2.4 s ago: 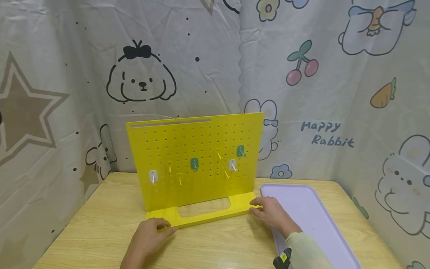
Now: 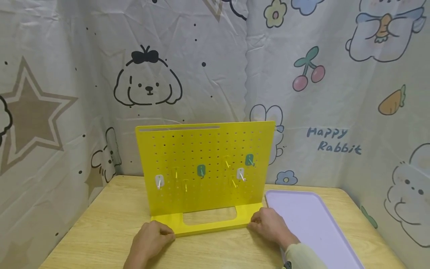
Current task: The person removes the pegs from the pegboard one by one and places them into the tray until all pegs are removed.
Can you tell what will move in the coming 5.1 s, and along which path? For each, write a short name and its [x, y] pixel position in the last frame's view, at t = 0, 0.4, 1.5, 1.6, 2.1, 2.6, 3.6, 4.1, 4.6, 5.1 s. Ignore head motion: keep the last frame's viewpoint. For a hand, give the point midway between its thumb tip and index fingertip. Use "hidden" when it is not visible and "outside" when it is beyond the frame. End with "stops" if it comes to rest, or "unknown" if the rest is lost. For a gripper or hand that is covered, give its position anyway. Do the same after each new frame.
yellow pegboard: [206, 174] [208, 175] [213, 182] stops
green peg hook: [250, 160] [250, 160] [250, 160] [250, 160] [250, 160] [250, 160] [250, 160] [250, 160] [250, 160] [258, 174]
left hand: [176, 233] [175, 234] [173, 240] [173, 240] [172, 232] [157, 203] [156, 186] stops
right hand: [248, 223] [249, 227] [251, 242] [251, 243] [251, 245] [255, 228] [263, 205] [266, 193] [263, 181] [259, 180]

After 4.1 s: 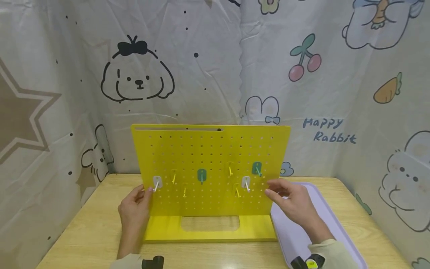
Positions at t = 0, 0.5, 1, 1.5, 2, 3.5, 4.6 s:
green peg hook: [257, 169] [257, 169] [257, 170] [257, 169] [269, 171] [293, 193] [284, 199]
right hand: [264, 187] [261, 176] [256, 174] [258, 174] [269, 177] [292, 196] [283, 198]

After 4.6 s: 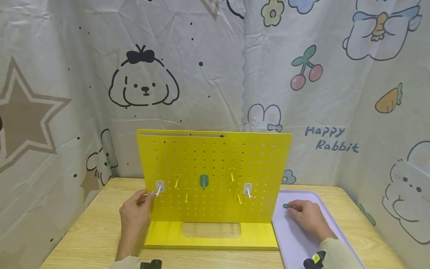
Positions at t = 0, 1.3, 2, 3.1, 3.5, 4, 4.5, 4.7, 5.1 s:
white peg hook: [248, 189] [248, 189] [248, 190] [251, 189] [263, 190] [281, 192] [288, 192] stops
right hand: [286, 206] [269, 196] [251, 196] [250, 197] [263, 198] [281, 200] [287, 197] stops

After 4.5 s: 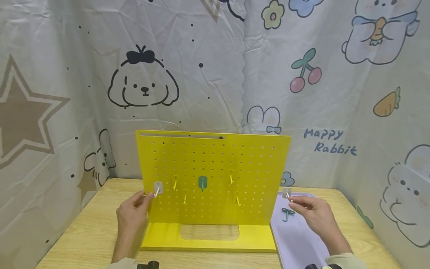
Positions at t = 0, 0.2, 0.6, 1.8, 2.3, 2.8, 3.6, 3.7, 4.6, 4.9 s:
white peg hook: [287, 194] [287, 194] [287, 197] [280, 206] stops
right hand: [286, 199] [287, 199] [286, 200] [281, 201] [283, 200] [273, 204] [246, 206] [243, 206] [235, 206] [235, 205]

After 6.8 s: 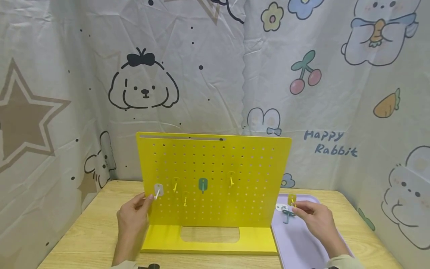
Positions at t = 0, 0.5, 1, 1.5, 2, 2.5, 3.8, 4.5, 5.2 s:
yellow peg hook: [232, 179] [232, 179] [232, 179] [232, 179] [232, 179] [232, 179] [232, 180] [238, 179] [270, 185]
right hand: [290, 205] [292, 207] [287, 207] [288, 203] [281, 197] [263, 193] [230, 186] [236, 186] [269, 194]

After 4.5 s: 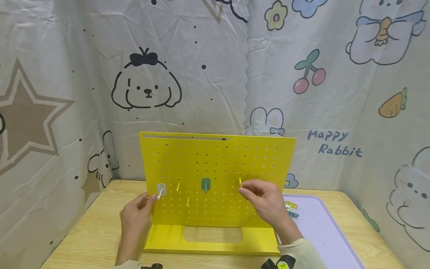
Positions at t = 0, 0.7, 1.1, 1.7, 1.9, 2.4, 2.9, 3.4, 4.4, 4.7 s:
yellow peg hook: [241, 179] [274, 186] [288, 188] [292, 191] [291, 192] [286, 194] [283, 197] [282, 202] hidden hidden
right hand: [239, 187] [273, 195] [287, 198] [291, 197] [289, 196] [284, 197] [282, 199] [283, 200] [282, 195] [277, 196]

